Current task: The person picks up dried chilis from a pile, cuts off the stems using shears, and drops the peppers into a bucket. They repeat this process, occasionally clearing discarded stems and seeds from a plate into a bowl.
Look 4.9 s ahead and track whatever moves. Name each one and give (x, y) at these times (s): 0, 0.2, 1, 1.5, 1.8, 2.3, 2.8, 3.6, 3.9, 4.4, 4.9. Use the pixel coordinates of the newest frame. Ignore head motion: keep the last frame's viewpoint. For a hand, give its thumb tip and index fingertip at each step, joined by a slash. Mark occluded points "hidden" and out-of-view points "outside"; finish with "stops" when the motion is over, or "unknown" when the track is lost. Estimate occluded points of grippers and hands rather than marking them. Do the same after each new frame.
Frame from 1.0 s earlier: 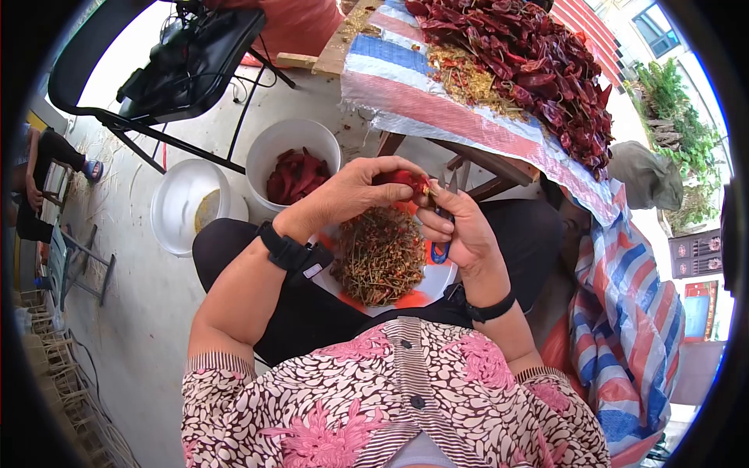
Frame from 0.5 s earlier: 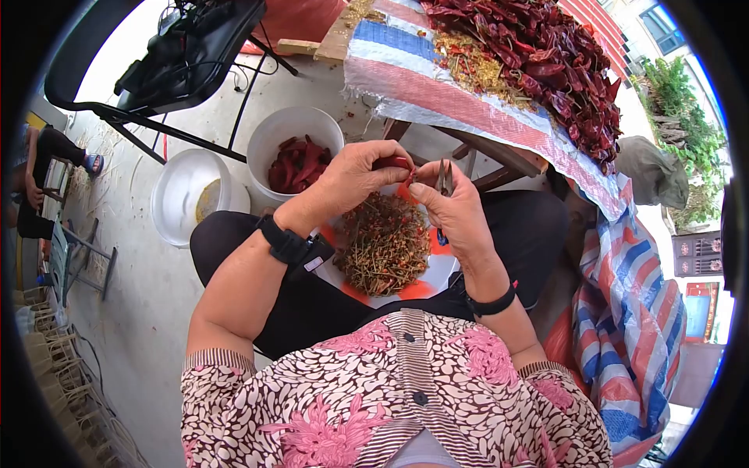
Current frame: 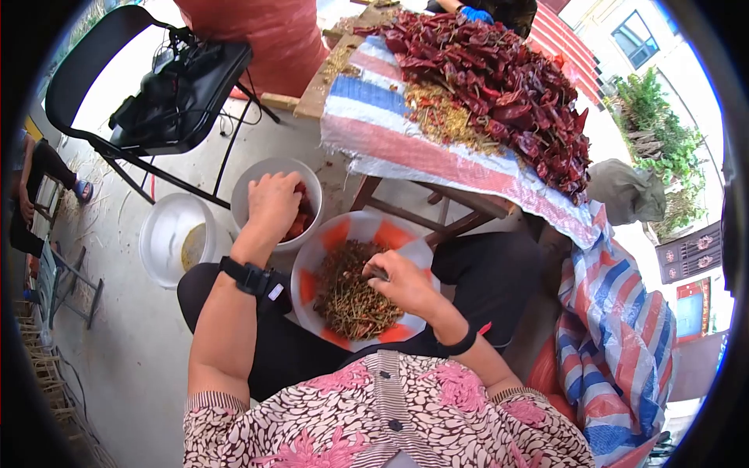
small blue-handled shears: (380, 274) (409, 226) (486, 116) (418, 208) (388, 211) (372, 206) (391, 221) (475, 178) (514, 111) (524, 108) (415, 213)
dried red chili: hidden hidden (473, 108) (366, 193) (356, 201) (352, 222) (353, 238) (322, 185) (297, 173) hidden hidden
dried red chili: hidden hidden hidden hidden hidden hidden hidden hidden hidden (504, 89) (383, 182)
left hand: (295, 198)/(296, 186) (294, 208)/(292, 194) (345, 201)/(347, 175) (371, 207)/(376, 186) (370, 209)/(378, 199) (374, 236)/(369, 252) (370, 250)/(374, 243) (330, 195)/(329, 184) (296, 180)/(295, 157) (334, 196)/(333, 176) (381, 176)/(397, 170)
right hand: (373, 281)/(372, 271) (401, 226)/(398, 225) (479, 91)/(473, 96) (399, 195)/(395, 200) (365, 201)/(363, 187) (348, 202)/(358, 206) (382, 192)/(376, 213) (460, 173)/(456, 171) (497, 108)/(507, 106) (509, 95)/(511, 93) (400, 196)/(398, 191)

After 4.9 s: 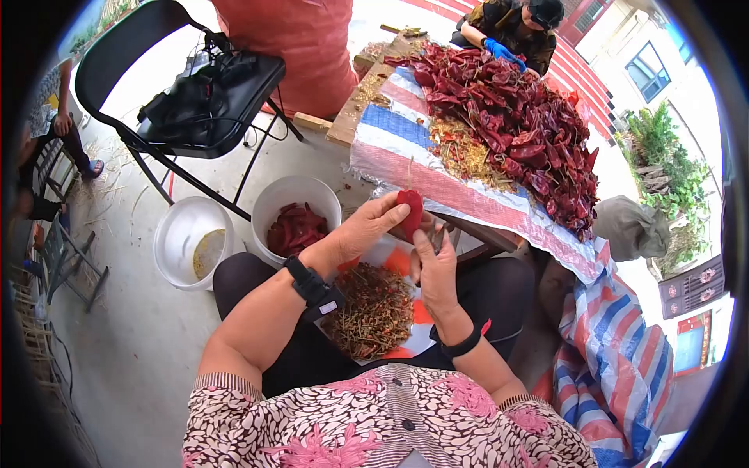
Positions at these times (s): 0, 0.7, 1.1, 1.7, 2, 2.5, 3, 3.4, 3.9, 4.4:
small blue-handled shears: (435, 242) (406, 236) (418, 218) (420, 236) (407, 286) (465, 239) (518, 191) (551, 158) (462, 216) (460, 213)
dried red chili: (410, 212) (389, 231) (385, 230) (384, 237) (329, 211) hidden hidden hidden hidden hidden
dried red chili: hidden hidden hidden hidden hidden hidden (522, 165) (526, 155) (426, 198) (423, 214)
left hand: (409, 206)/(422, 202) (395, 217)/(400, 227) (390, 219)/(397, 228) (383, 227)/(387, 237) (325, 213)/(323, 201) (334, 238)/(336, 220) (352, 241)/(353, 225) (395, 220)/(395, 211) (426, 199)/(437, 191) (428, 228)/(429, 207)
right hand: (424, 226)/(421, 221) (397, 226)/(399, 218) (404, 206)/(399, 216) (419, 212)/(406, 228) (398, 290)/(411, 282) (516, 167)/(520, 151) (526, 168)/(531, 160) (531, 154)/(534, 151) (446, 205)/(442, 200) (436, 208)/(438, 200)

